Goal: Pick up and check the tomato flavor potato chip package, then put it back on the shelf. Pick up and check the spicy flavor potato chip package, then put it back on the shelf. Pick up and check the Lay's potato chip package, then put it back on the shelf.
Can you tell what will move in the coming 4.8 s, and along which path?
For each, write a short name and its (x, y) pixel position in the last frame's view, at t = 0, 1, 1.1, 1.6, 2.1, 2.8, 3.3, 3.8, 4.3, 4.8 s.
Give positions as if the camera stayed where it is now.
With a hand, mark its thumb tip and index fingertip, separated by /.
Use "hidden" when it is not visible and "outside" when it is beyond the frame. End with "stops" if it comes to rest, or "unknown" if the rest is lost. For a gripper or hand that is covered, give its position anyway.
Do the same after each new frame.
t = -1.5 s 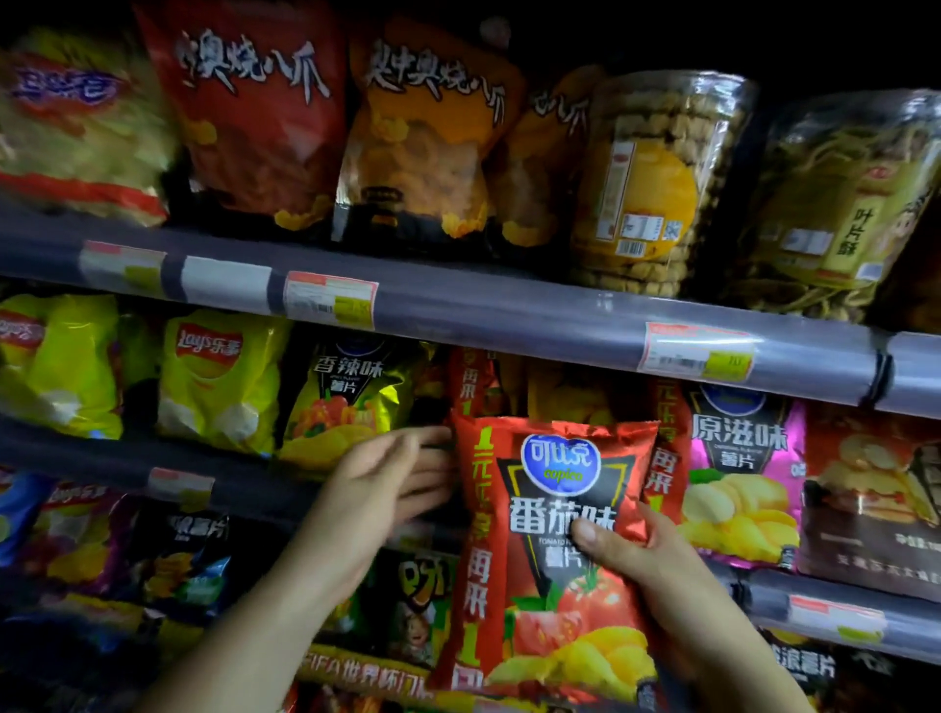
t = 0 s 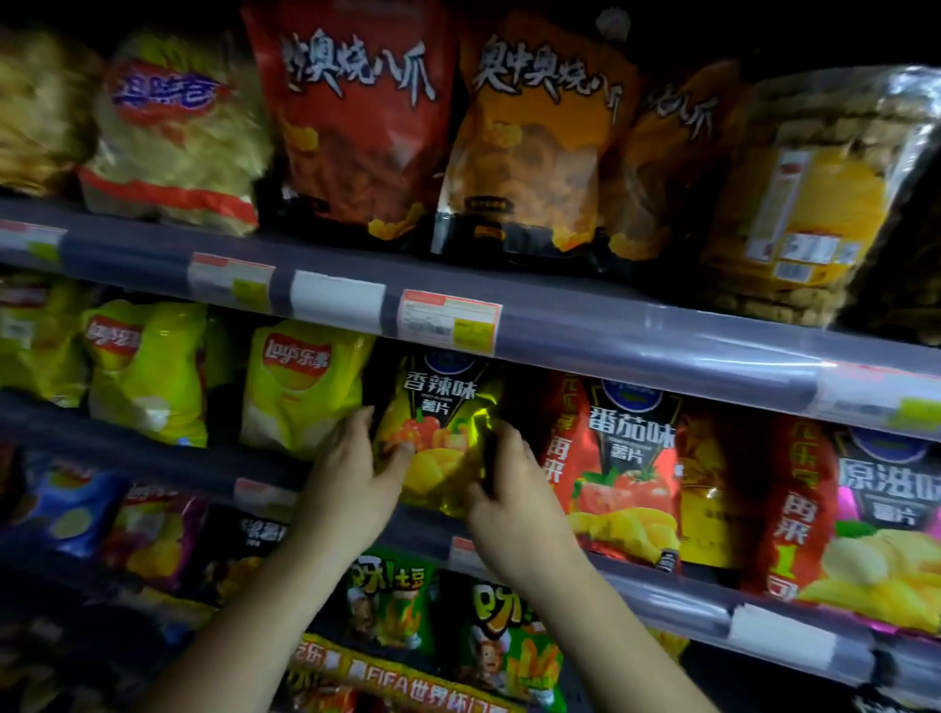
yellow spicy flavor chip bag: (437, 429) (412, 492) (412, 517) (442, 628) (446, 670) (429, 483) (445, 417) (439, 422) (451, 424) (451, 424)
yellow Lay's bag with black top: (304, 385) (304, 385) (304, 385) (304, 385) (304, 385) (304, 385) (304, 385) (304, 385) (309, 381) (271, 443)
left hand: (409, 442)/(378, 409) (382, 514)/(402, 471) (376, 529)/(399, 494) (419, 535)/(405, 502) (269, 429)/(302, 437) (385, 498)/(399, 473) (411, 434)/(406, 399) (396, 441)/(382, 375) (280, 408)/(264, 405) (205, 482)/(243, 423)
right hand: (471, 486)/(482, 422) (418, 551)/(423, 514) (431, 591)/(418, 537) (463, 647)/(453, 569) (468, 701)/(454, 608) (415, 547)/(456, 504) (451, 446)/(485, 429) (462, 458)/(498, 416) (299, 428)/(333, 409) (261, 444)/(309, 429)

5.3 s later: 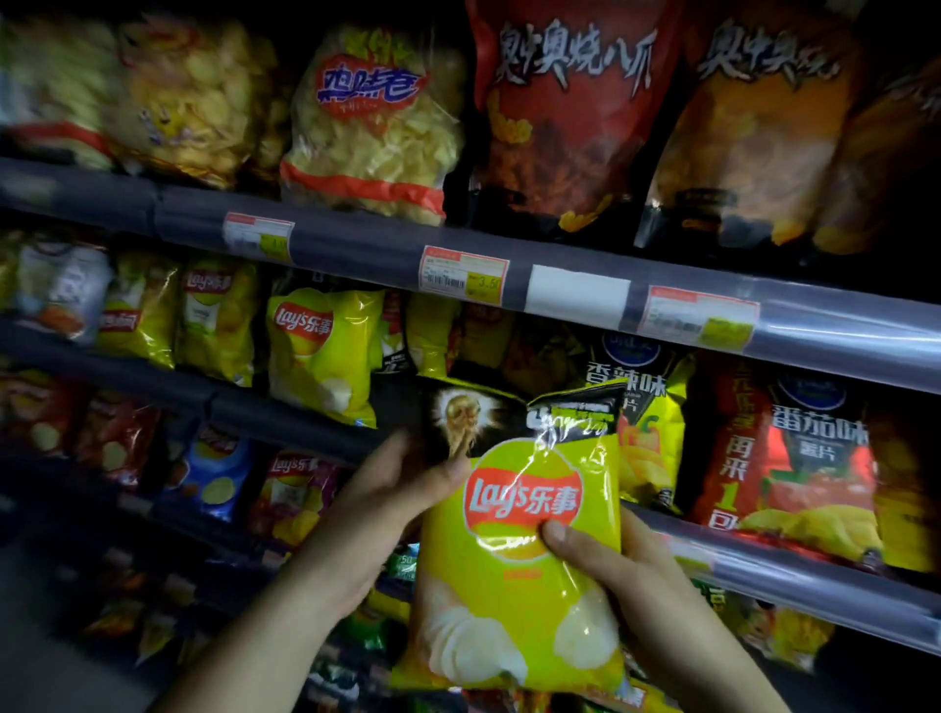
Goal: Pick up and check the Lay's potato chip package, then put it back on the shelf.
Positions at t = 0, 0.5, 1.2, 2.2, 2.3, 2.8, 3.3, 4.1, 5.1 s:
yellow Lay's bag with black top: (518, 532) (582, 631) (573, 579) (475, 370) (479, 372) (477, 383) stops
yellow Lay's bag with black top: (324, 350) (324, 350) (324, 350) (324, 350) (324, 350) (324, 350) (326, 352) (314, 348) (232, 364)
left hand: (486, 478)/(482, 433) (537, 495)/(521, 469) (403, 424)/(455, 462) (444, 375)/(416, 344) (448, 383)/(424, 359) (367, 410)/(360, 374) (296, 377)/(273, 349) (267, 368)/(253, 319) (137, 336)/(199, 334)
right hand: (546, 533)/(536, 494) (609, 630)/(575, 567) (608, 589)/(571, 539) (473, 379)/(509, 373) (477, 387)/(518, 378) (480, 401)/(502, 377) (329, 402)/(371, 348) (299, 377)/(326, 365) (211, 360)/(231, 354)

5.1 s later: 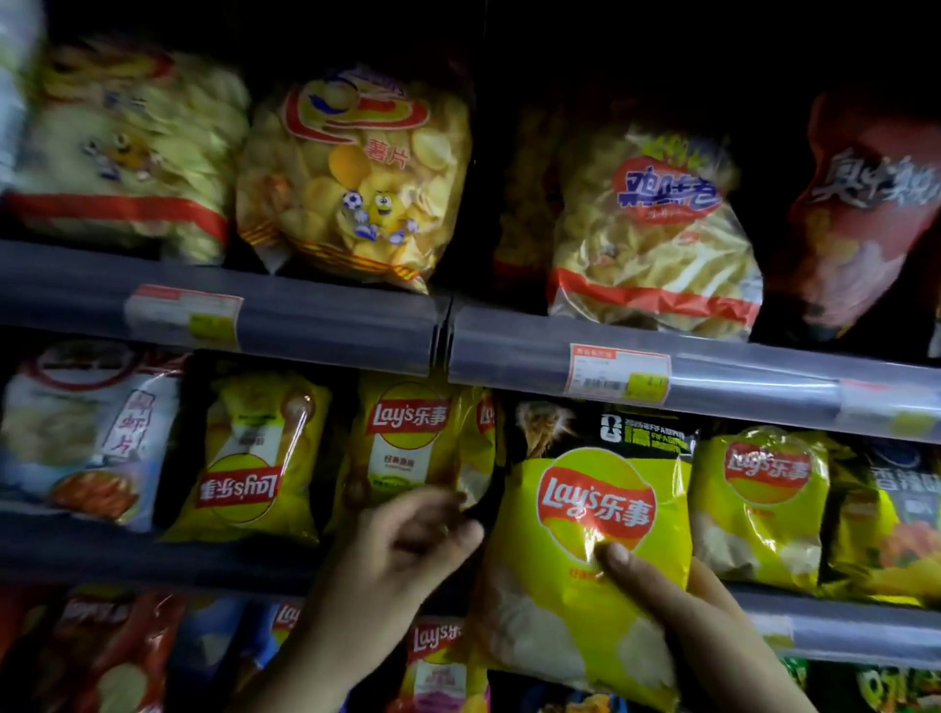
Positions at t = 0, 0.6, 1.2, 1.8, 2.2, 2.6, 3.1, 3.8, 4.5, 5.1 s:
yellow Lay's bag with black top: (588, 551) (586, 603) (615, 510) (589, 484) (581, 487) stops
yellow Lay's classic chip bag: (412, 448) (412, 448) (412, 448) (412, 448) (412, 448) (404, 444) (174, 518) outside outside (181, 556)
left hand: (488, 544)/(476, 505) (478, 444)/(487, 437) (592, 543)/(555, 491) (563, 517)/(521, 498) (408, 460)/(390, 425) (376, 459)/(351, 395) (148, 492)/(206, 458) outside/(16, 467) outside (57, 387)/(121, 428)
right hand: (600, 559)/(591, 538) (666, 711)/(580, 596) (638, 516)/(634, 504) (609, 507)/(630, 500) (593, 502)/(600, 495) (393, 472)/(425, 458) (139, 560)/(227, 515) outside/(40, 507) (83, 409)/(60, 443) (148, 593)/(233, 542)

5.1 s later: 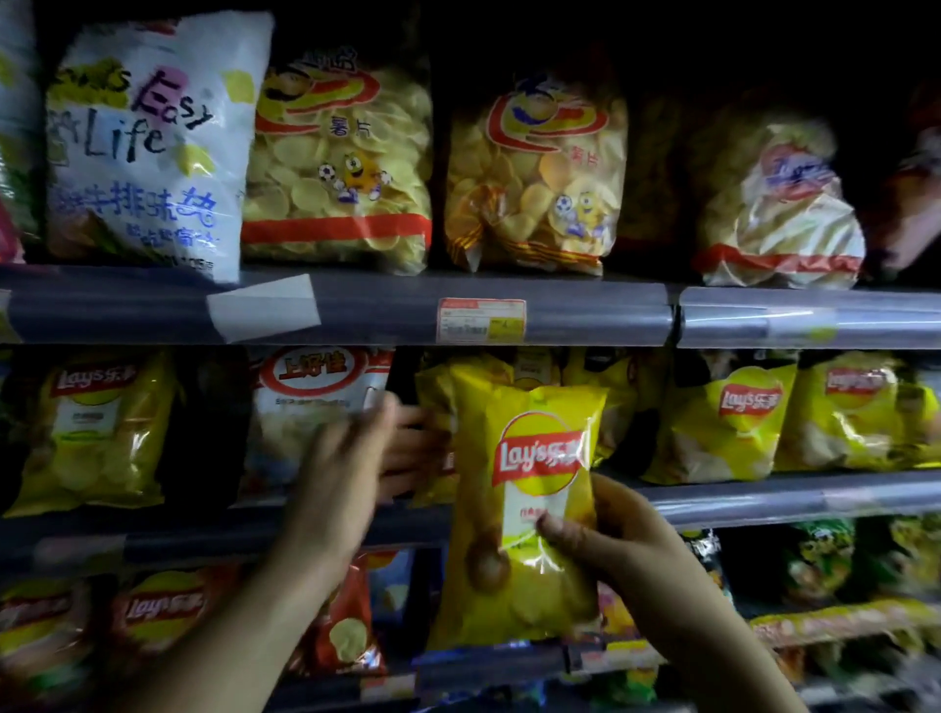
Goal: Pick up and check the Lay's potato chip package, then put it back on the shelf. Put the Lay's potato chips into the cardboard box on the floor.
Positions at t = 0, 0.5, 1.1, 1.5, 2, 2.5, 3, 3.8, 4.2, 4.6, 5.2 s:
yellow Lay's classic chip bag: (518, 507) (608, 415) stops
yellow Lay's classic chip bag: (448, 400) (448, 400) (448, 400) (448, 400) (469, 418) (425, 499) (405, 591) outside outside outside hidden
left hand: (411, 392)/(441, 419) (601, 456)/(550, 408) (584, 463)/(553, 400) (422, 418)/(390, 367) (453, 387)/(425, 348) (418, 412)/(431, 408) (456, 511)/(467, 501) outside outside outside (461, 587)/(468, 537)
right hand: (535, 531)/(533, 493) (615, 436)/(653, 428) (620, 436)/(643, 428) (557, 415)/(568, 392) (479, 397)/(515, 358) (514, 425)/(494, 421) (488, 568)/(521, 520) outside outside outside (516, 606)/(550, 580)

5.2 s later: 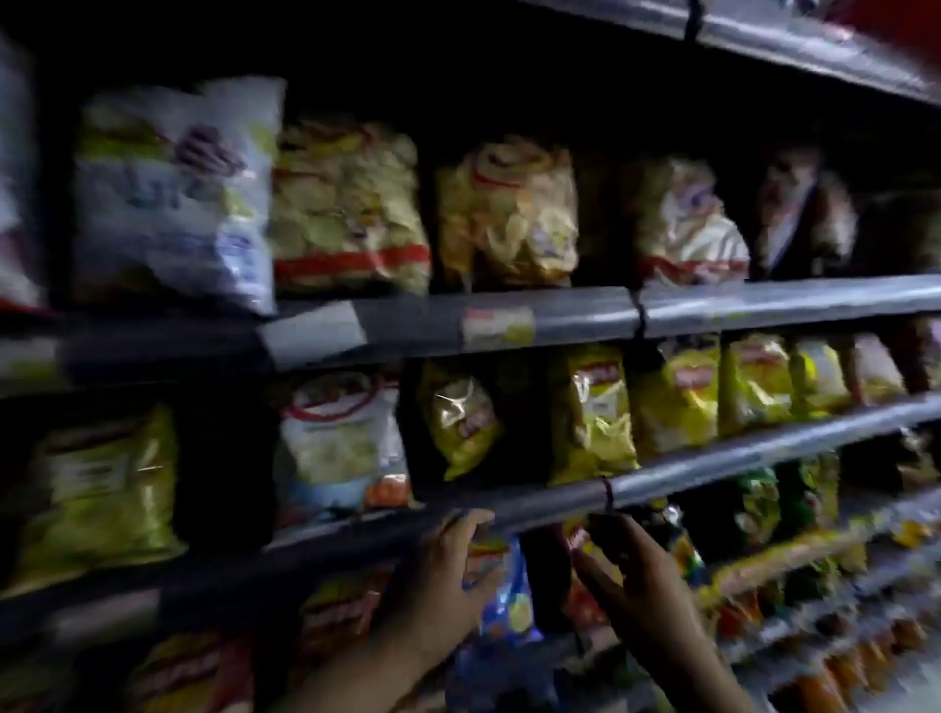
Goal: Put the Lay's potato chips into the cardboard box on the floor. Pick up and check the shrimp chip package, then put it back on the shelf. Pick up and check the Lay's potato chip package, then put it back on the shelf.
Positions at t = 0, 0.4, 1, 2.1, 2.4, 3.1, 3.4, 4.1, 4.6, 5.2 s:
white Oishi shrimp flakes bag: (341, 448) (341, 448) (307, 489) (274, 587) (264, 567) (320, 526) (324, 458) (325, 441) stops
yellow Lay's classic chip bag: (100, 497) (100, 497) (100, 497) (100, 497) (100, 497) (100, 497) (100, 497) (100, 497) (93, 466) outside
left hand: (503, 564)/(500, 521) (255, 474)/(214, 442) (261, 483)/(265, 476) (144, 480)/(184, 487) (129, 456)/(169, 469) (256, 491)/(271, 499) (286, 454)/(271, 446) (161, 497)/(137, 475) (70, 504)/(27, 471) outside
right hand: (557, 566)/(573, 544) (336, 436)/(372, 415) (332, 446)/(332, 445) (334, 436)/(317, 478) (296, 491)/(286, 481) (355, 495)/(345, 485) (343, 426)/(349, 417) (371, 419)/(384, 409) (93, 487)/(133, 455) (28, 606)/(64, 549)

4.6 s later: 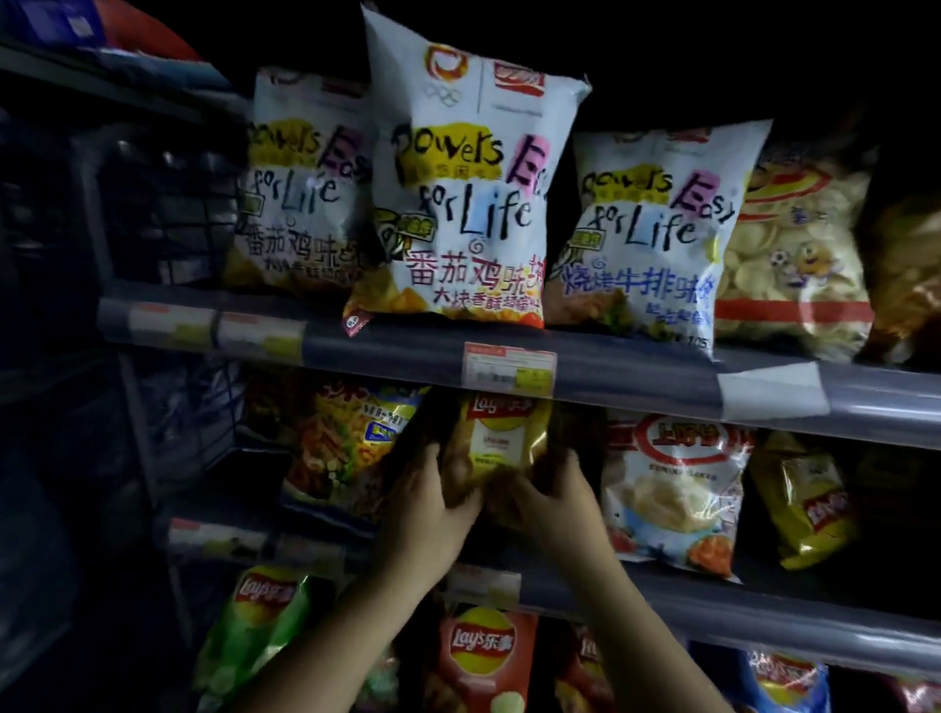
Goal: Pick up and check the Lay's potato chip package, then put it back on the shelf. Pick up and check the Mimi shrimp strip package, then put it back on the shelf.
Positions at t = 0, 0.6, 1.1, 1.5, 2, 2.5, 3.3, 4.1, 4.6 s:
yellow Lay's classic chip bag: (497, 453) (482, 537) (478, 603) (496, 635) (504, 487) (491, 467) (458, 456) stops
yellow and blue Mimi shrimp strip bag: (350, 448) (350, 448) (350, 448) (350, 448) (350, 448) (350, 448) (318, 445) (347, 530) (339, 460)
left hand: (485, 481)/(448, 440) (439, 555)/(444, 503) (437, 461)/(451, 481) (438, 462)/(459, 470) (503, 496)/(471, 477) (458, 486)/(439, 439) (294, 435)/(309, 425) (289, 412)/(302, 441) (308, 441)/(318, 427)
right hand: (506, 474)/(524, 451) (507, 574)/(502, 526) (520, 523)/(499, 517) (545, 528)/(518, 538) (519, 498)/(540, 476) (520, 485)/(548, 461) (322, 455)/(357, 428) (351, 489)/(365, 492) (342, 440)/(383, 437)

